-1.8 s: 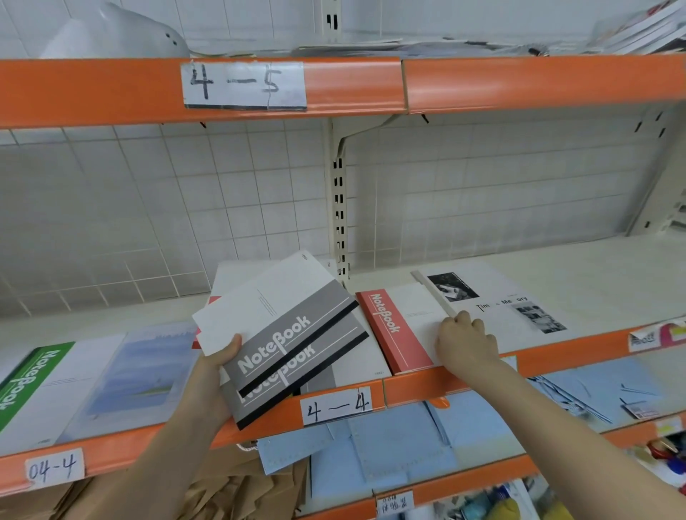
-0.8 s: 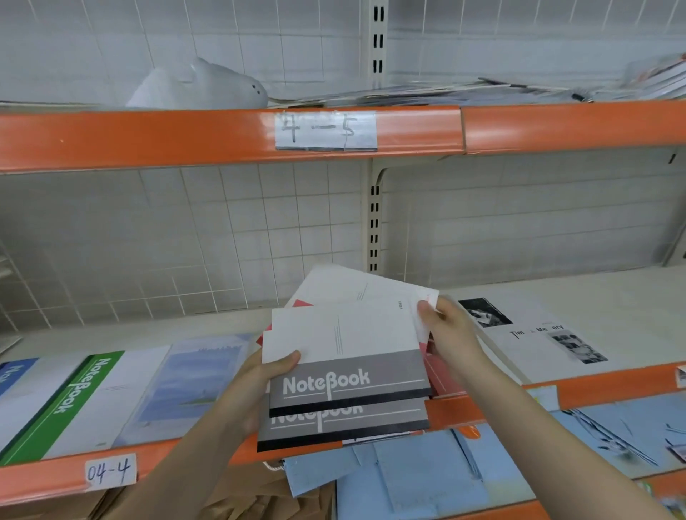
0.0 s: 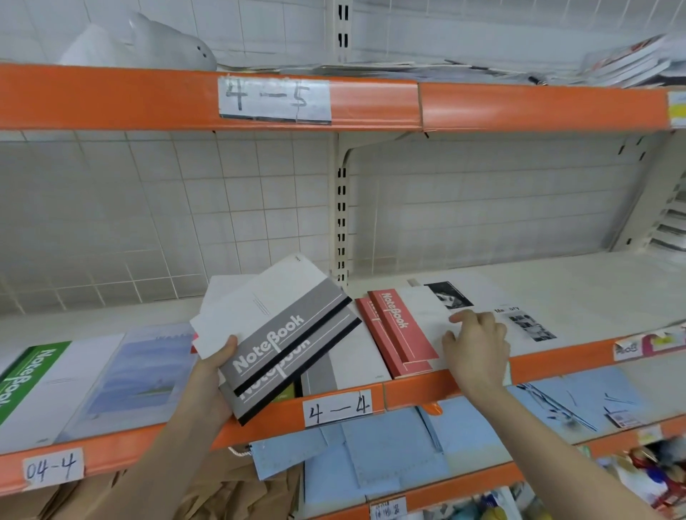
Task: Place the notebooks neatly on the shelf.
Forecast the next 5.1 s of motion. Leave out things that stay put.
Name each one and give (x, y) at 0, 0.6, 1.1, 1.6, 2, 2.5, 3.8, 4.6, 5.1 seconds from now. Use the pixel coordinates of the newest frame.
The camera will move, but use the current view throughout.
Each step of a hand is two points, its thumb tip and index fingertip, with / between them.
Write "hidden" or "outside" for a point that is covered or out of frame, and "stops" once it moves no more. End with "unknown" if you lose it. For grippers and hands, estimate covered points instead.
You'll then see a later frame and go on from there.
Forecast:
gray and white notebook: (270, 322) (279, 324) (270, 321) (271, 322) (273, 322) (290, 324) (334, 341) (326, 344) (329, 347)
gray and white notebook: (287, 360) (293, 363) (285, 354) (287, 354) (288, 356) (290, 380) (214, 351) stops
red and white notebook: (421, 324) (412, 328) (414, 329) (416, 329) (417, 329) (404, 334) stops
stack of red and white notebooks: (223, 293) (240, 292) (225, 296) (226, 294) (225, 293) (235, 283) (158, 324) stops
left hand: (243, 337)/(252, 333) (250, 339)/(253, 330) (245, 337)/(250, 334) (246, 337)/(248, 335) (246, 337)/(252, 335) (230, 314)/(249, 316) (155, 342)/(165, 345) stops
right hand: (455, 334)/(455, 317) (391, 369)/(397, 340) (372, 343)/(380, 324) (377, 340)/(380, 320) (375, 335)/(378, 328) (345, 300)/(346, 301) (307, 358)/(311, 342) (301, 357)/(304, 336) (310, 364)/(312, 343)

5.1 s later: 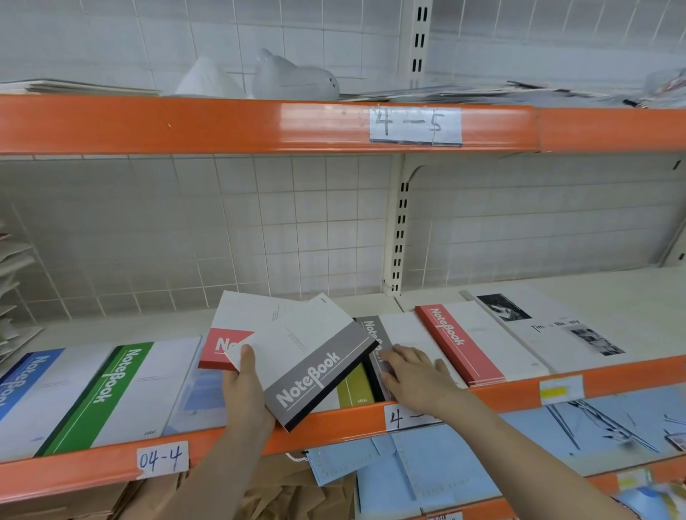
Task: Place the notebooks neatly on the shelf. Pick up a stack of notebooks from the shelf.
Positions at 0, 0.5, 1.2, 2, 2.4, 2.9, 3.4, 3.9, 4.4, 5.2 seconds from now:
gray and white notebook: (405, 354) (416, 386) hidden hidden hidden hidden hidden hidden hidden hidden
gray and white notebook: (303, 358) (354, 343) (401, 355) (402, 351) (409, 353) stops
stack of red and white notebooks: (249, 326) (272, 339) (281, 351) (287, 354) (349, 369) (448, 327) (477, 341) (480, 340) (474, 340) (474, 340)
left hand: (250, 344)/(252, 345) (259, 338)/(263, 336) (252, 342)/(253, 342) (257, 341)/(258, 342) (317, 330)/(318, 330) (416, 308)/(421, 308) (478, 369)/(456, 332) (482, 372)/(456, 343) (448, 361)/(447, 360) outside
right hand: (384, 370)/(381, 351) (406, 320)/(405, 320) (390, 364)/(383, 354) (389, 362)/(388, 350) (445, 355)/(446, 338) (496, 334)/(489, 326) (530, 348)/(516, 345) (525, 349)/(516, 345) (520, 338)/(510, 329) (51, 323)/(37, 331)

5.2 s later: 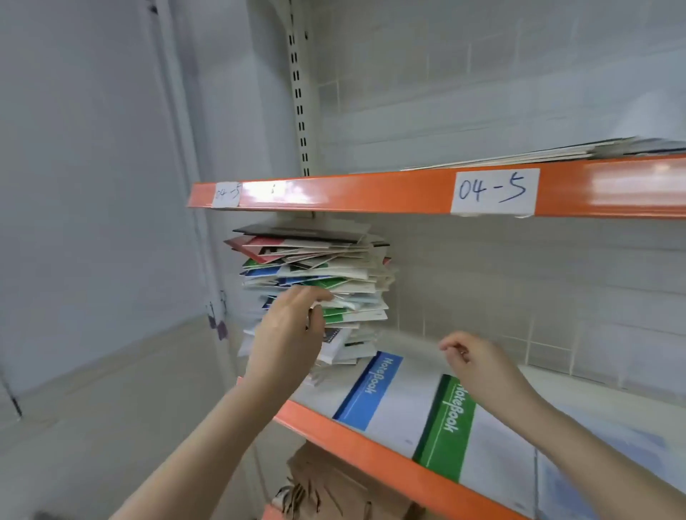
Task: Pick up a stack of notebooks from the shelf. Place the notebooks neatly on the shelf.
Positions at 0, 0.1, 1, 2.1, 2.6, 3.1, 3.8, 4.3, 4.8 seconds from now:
gray and white notebook: (305, 228) (305, 228) (312, 234) (383, 258) (441, 269) (385, 270) (611, 433) outside outside
red and white notebook: hidden hidden hidden (362, 282) (442, 276) (404, 303) (630, 513) outside outside
stack of red and white notebooks: hidden hidden hidden hidden (318, 241) (388, 321) outside outside outside
left hand: (314, 305)/(331, 295) (277, 279)/(292, 265) (316, 231)/(317, 225) (275, 220)/(279, 236) (320, 253)/(311, 229) (340, 288)/(350, 296) (588, 469)/(580, 442) outside outside
right hand: (447, 348)/(434, 351) (414, 314)/(402, 313) (350, 250)/(347, 240) (416, 263)/(419, 264) (455, 287)/(456, 278) (429, 282)/(424, 288) outside/(684, 437) outside outside

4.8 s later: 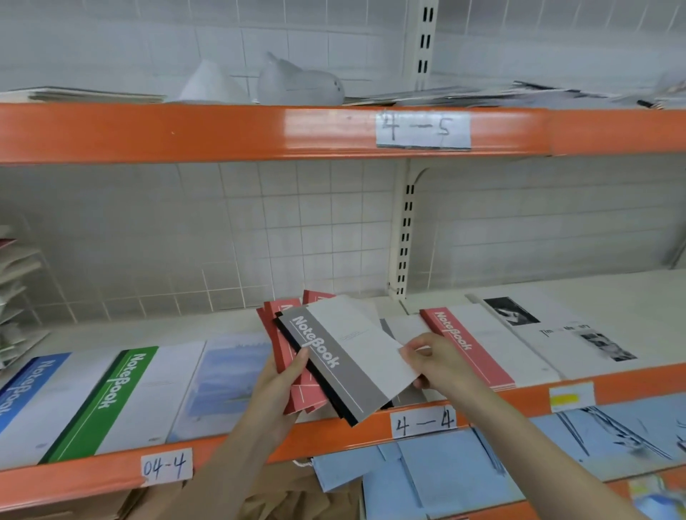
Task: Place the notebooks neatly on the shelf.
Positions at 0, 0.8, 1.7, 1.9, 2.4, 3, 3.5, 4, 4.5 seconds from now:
gray and white notebook: (348, 357) (423, 322) (415, 355) (417, 357) (414, 358) (432, 389) hidden hidden hidden
gray and white notebook: (341, 386) (303, 338) (308, 341) (309, 342) (314, 343) (402, 329) (390, 355) (395, 357) (409, 374)
red and white notebook: (327, 300) (286, 284) (276, 300) (275, 301) (288, 293) (351, 325) (301, 321) (313, 320) (350, 327)
red and white notebook: hidden hidden hidden hidden hidden (306, 330) (252, 334) (257, 333) (293, 337)
stack of red and white notebooks: (300, 375) (261, 357) (266, 361) (266, 363) (268, 358) (298, 341) (242, 345) (245, 345) (282, 347)
left hand: (313, 349)/(311, 332) (285, 354)/(269, 336) (286, 354)/(268, 342) (285, 354)/(269, 340) (291, 350)/(279, 334) (325, 341)/(317, 326) (269, 340)/(254, 329) (276, 337)/(266, 326) (310, 341)/(303, 325)
right hand: (403, 346)/(404, 349) (471, 334)/(464, 328) (397, 369)/(395, 349) (401, 375)/(398, 352) (408, 360)/(403, 355) (461, 327)/(460, 331) (423, 361)/(421, 348) (418, 371)/(416, 354) (415, 340)/(408, 349)

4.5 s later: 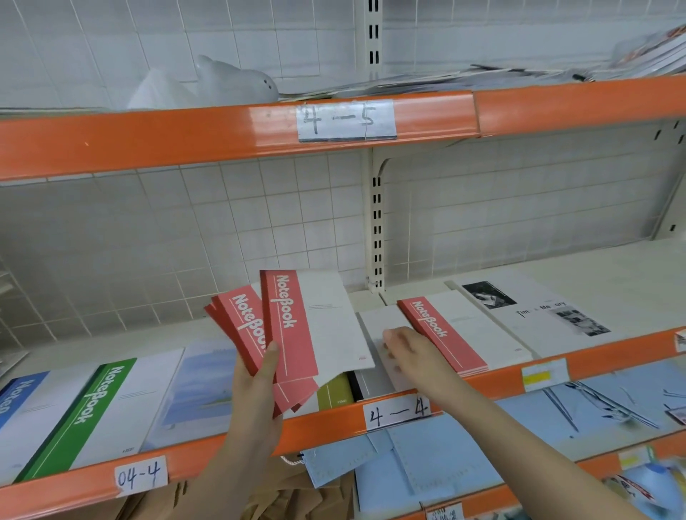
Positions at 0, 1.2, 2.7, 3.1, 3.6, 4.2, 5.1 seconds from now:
red and white notebook: (315, 324) (459, 329) (484, 361) hidden hidden hidden hidden
red and white notebook: (257, 338) (359, 332) (468, 317) (460, 332) (486, 371) hidden hidden
stack of red and white notebooks: (247, 348) (344, 354) (371, 334) (381, 341) (457, 315) (480, 325) (467, 328)
left hand: (275, 341)/(269, 326) (346, 337)/(329, 324) (350, 328)/(339, 323) (354, 331)/(347, 325) (437, 319)/(432, 298) (464, 368)/(444, 325) (452, 371)/(435, 328)
right hand: (382, 331)/(379, 340) (500, 330)/(504, 340) (507, 317)/(505, 323) (507, 330)/(512, 336) (475, 324)/(471, 325) (520, 317)/(507, 316) (510, 332)/(499, 319)

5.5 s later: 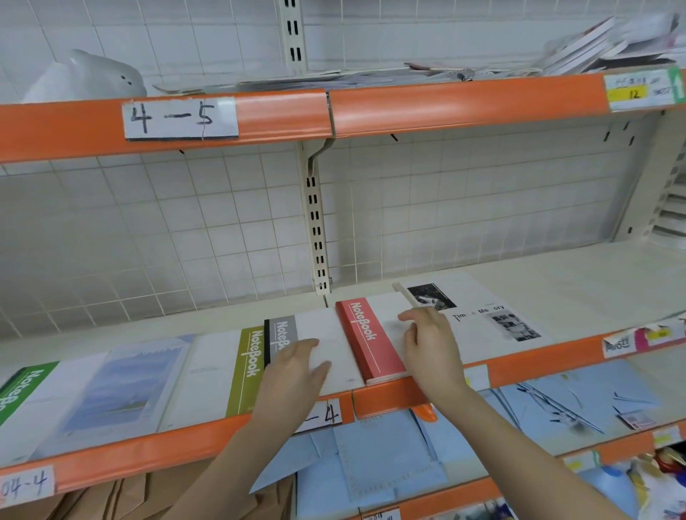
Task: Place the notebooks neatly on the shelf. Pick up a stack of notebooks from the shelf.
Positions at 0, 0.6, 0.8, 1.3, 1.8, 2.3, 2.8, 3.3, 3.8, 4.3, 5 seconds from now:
gray and white notebook: (313, 348) (299, 353) (293, 350) stops
stack of gray and white notebooks: hidden hidden outside outside outside outside outside outside outside outside (101, 322)
left hand: (326, 358)/(316, 333) (276, 367)/(278, 343) (233, 363)/(242, 345) outside outside outside outside outside outside outside outside
right hand: (418, 328)/(403, 315) (323, 368)/(318, 364) (292, 355)/(292, 357) outside/(8, 354) outside outside outside outside outside outside outside/(3, 340)

